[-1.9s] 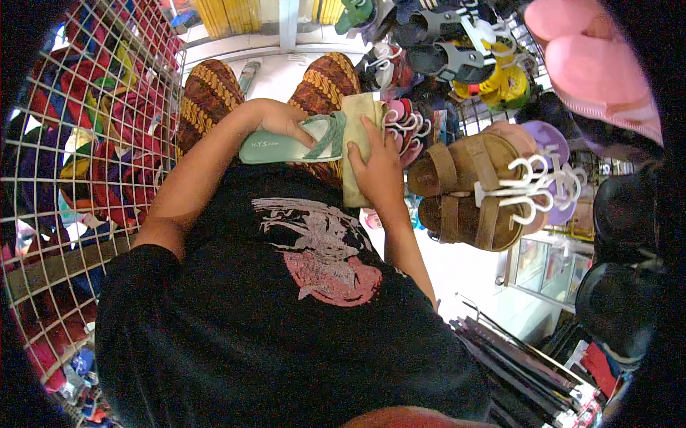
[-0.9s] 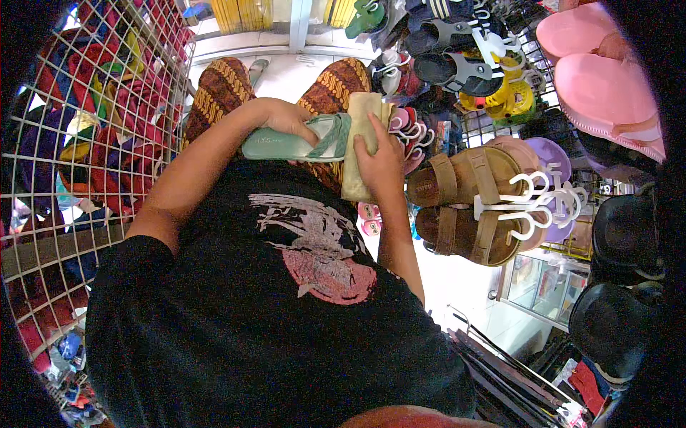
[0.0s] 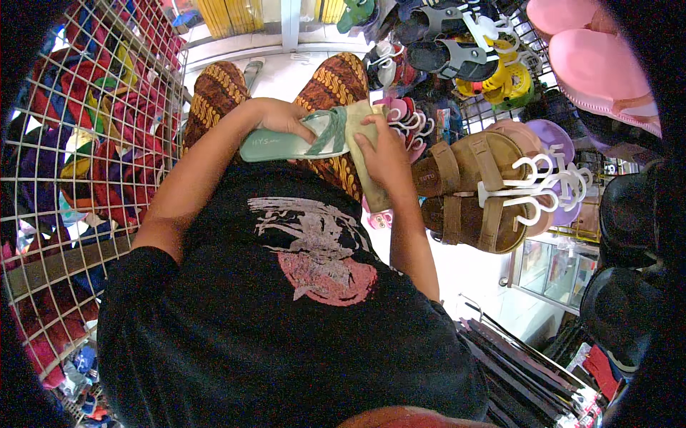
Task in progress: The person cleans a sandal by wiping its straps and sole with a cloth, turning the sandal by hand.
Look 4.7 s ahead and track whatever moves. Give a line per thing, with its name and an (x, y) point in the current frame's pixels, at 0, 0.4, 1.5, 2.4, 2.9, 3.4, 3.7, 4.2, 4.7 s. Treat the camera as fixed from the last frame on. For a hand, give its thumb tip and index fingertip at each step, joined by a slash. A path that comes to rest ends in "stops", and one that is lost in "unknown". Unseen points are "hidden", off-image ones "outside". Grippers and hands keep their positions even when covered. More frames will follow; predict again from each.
green strappy sandal: (295, 141) (297, 140) (293, 139) (294, 140) (296, 142) (307, 134) (317, 134) stops
folded pale yellow cloth: (363, 148) (366, 132) (356, 129) (357, 127) (360, 131) (371, 156) (367, 154) (359, 153) (356, 147)
left hand: (314, 145)/(310, 145) (315, 143)/(311, 140) (312, 138)/(304, 141) (312, 143)/(305, 141) (313, 142)/(300, 136) (328, 123)/(330, 104) (325, 165)/(346, 118) (326, 160)/(347, 118) (320, 160)/(344, 116)
right hand: (355, 141)/(367, 120) (357, 139)/(377, 111) (348, 130)/(359, 107) (349, 127)/(359, 101) (354, 134)/(366, 112) (363, 194)/(372, 149) (364, 193)/(371, 147) (358, 187)/(358, 145) (359, 181)/(354, 139)

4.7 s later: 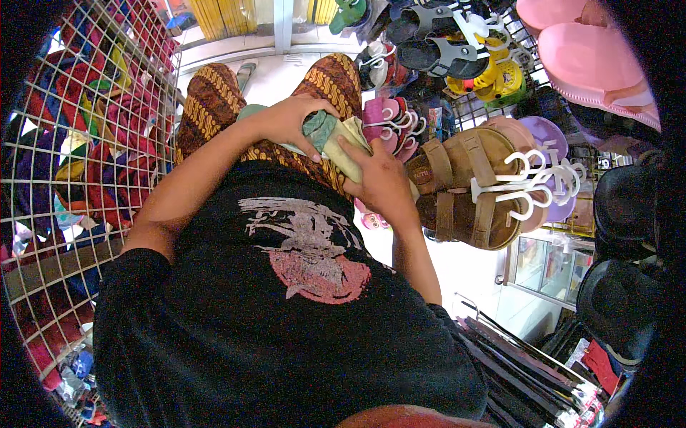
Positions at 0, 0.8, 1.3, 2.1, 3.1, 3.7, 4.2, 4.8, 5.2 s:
left hand: (312, 161)/(335, 116) (310, 160)/(326, 114) (310, 143)/(322, 118) (313, 139)/(320, 115) (316, 137)/(321, 114) (317, 145)/(334, 111) (320, 140)/(330, 114) stops
right hand: (351, 181)/(346, 139) (346, 180)/(343, 135) (341, 177)/(337, 135) (338, 166)/(339, 123) (336, 178)/(346, 133) (336, 189)/(352, 143) (342, 188)/(354, 139) (342, 170)/(357, 125) (345, 186)/(352, 133)

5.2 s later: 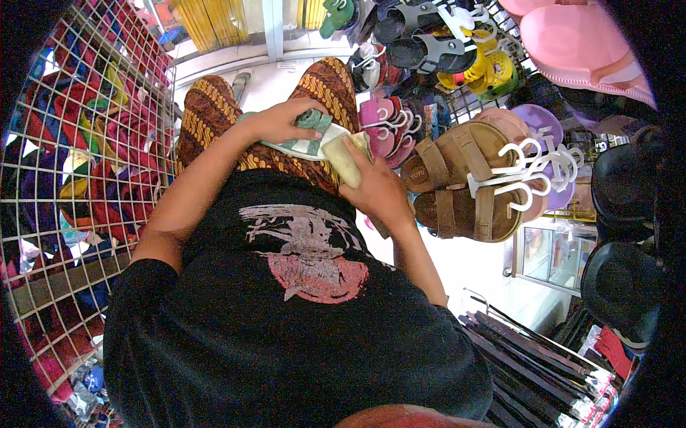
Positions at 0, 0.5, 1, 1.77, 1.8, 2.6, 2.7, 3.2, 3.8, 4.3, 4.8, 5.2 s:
green strappy sandal: (301, 138) (301, 138) (300, 139) (302, 139) (302, 139) (300, 138) (300, 138) (299, 138) (295, 139) (303, 134) (315, 128) (322, 137)
folded pale yellow cloth: (346, 157) (345, 160) (344, 161) (349, 141) (349, 139) (345, 144) (345, 144) (349, 152) (353, 150) (356, 127) (354, 131) (368, 130)
left hand: (318, 139)/(325, 116) (318, 140)/(320, 123) (317, 140)/(322, 122) (318, 138)/(321, 119) (318, 138)/(321, 118) (318, 137)/(319, 120) (318, 137)/(318, 121) (318, 138)/(319, 119) (280, 171)/(297, 119) (314, 113)/(316, 148) (320, 98)/(335, 134) (332, 113)/(337, 145)
right hand: (345, 188)/(349, 136) (344, 193)/(346, 142) (341, 193)/(347, 140) (340, 167)/(350, 121) (340, 162)/(351, 117) (340, 170)/(353, 125) (339, 167)/(355, 122) (344, 178)/(352, 127) (341, 161)/(362, 119) (344, 149)/(366, 109) (337, 149)/(362, 113) (352, 150)/(375, 118)

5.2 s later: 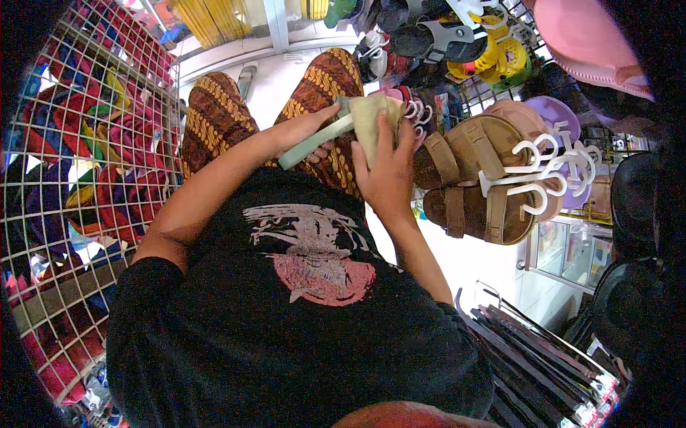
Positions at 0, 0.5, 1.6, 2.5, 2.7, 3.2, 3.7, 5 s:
green strappy sandal: (328, 132) (337, 112) (341, 110) (327, 125) (340, 110) (323, 118) (313, 126) (325, 114)
folded pale yellow cloth: (374, 124) (315, 151) (316, 149) (361, 117) (316, 150) (379, 126) (375, 143) (378, 115)
left hand: (337, 106)/(344, 139) (328, 100)/(344, 125) (333, 99)/(348, 121) (336, 103)/(346, 124) (335, 104)/(347, 125) (329, 107)/(319, 121) (302, 152)/(302, 121) (322, 94)/(330, 121)
right hand: (358, 145)/(381, 110) (316, 185)/(319, 142) (322, 182)/(327, 136) (347, 145)/(372, 109) (315, 188)/(315, 147) (362, 133)/(389, 109) (371, 131)/(380, 118) (360, 126)/(396, 92)

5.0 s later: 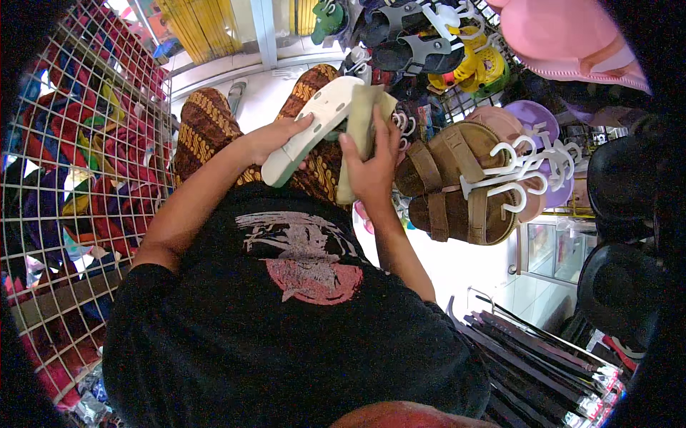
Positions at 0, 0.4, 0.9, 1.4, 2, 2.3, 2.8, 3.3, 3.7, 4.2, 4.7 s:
green strappy sandal: (312, 128) (307, 129) (298, 138) (312, 126) (302, 130) (305, 130) (308, 125) (305, 135) (299, 130) (295, 128) (265, 89)
folded pale yellow cloth: (362, 128) (349, 123) (324, 140) (311, 150) (335, 138) (349, 129) (309, 147) (349, 130) (324, 139) (319, 134) (293, 63)
left hand: (309, 109)/(317, 136) (315, 115)/(310, 137) (316, 115)/(312, 142) (306, 107)/(316, 132) (300, 115)/(312, 127) (301, 116)/(310, 131) (301, 115)/(314, 120) (305, 118)/(314, 135) (302, 115)/(314, 129) (297, 111)/(313, 121) (264, 66)/(283, 79)
right hand: (345, 139)/(379, 106) (335, 144)/(357, 114) (315, 170)/(326, 132) (311, 178)/(317, 142) (324, 163)/(337, 129) (335, 152)/(354, 121) (311, 178)/(311, 140) (334, 155)/(350, 122) (318, 167)/(324, 132) (314, 165)/(319, 126) (282, 95)/(292, 54)

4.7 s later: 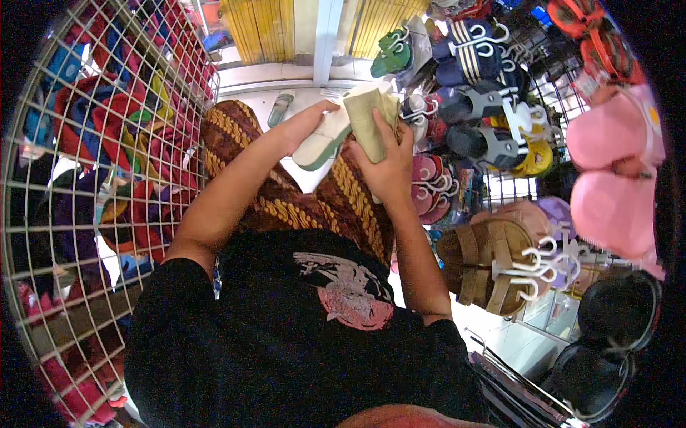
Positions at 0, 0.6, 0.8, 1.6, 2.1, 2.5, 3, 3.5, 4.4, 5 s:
green strappy sandal: (332, 132) (321, 130) (311, 110) (337, 183) (342, 180) (331, 193) (329, 185) (332, 175) stops
folded pale yellow cloth: (371, 120) (340, 114) (306, 127) (366, 165) (378, 159) (369, 184) (342, 201) (378, 167) (338, 200) (340, 194)
left hand: (336, 108)/(352, 125) (314, 112)/(334, 124) (298, 106)/(319, 114) (342, 152)/(363, 158) (345, 157)/(361, 167) (345, 170)/(356, 175) (334, 163)/(345, 166) (337, 162)/(345, 174) (331, 153)/(344, 166) (336, 162)/(342, 176)
right hand: (353, 149)/(373, 112) (332, 148)/(344, 102) (324, 161)/(312, 113) (361, 208)/(374, 161) (369, 201)/(385, 156) (363, 222)/(376, 182) (347, 235)/(347, 201) (361, 205)/(376, 166) (344, 236)/(343, 196) (346, 234)/(347, 190)

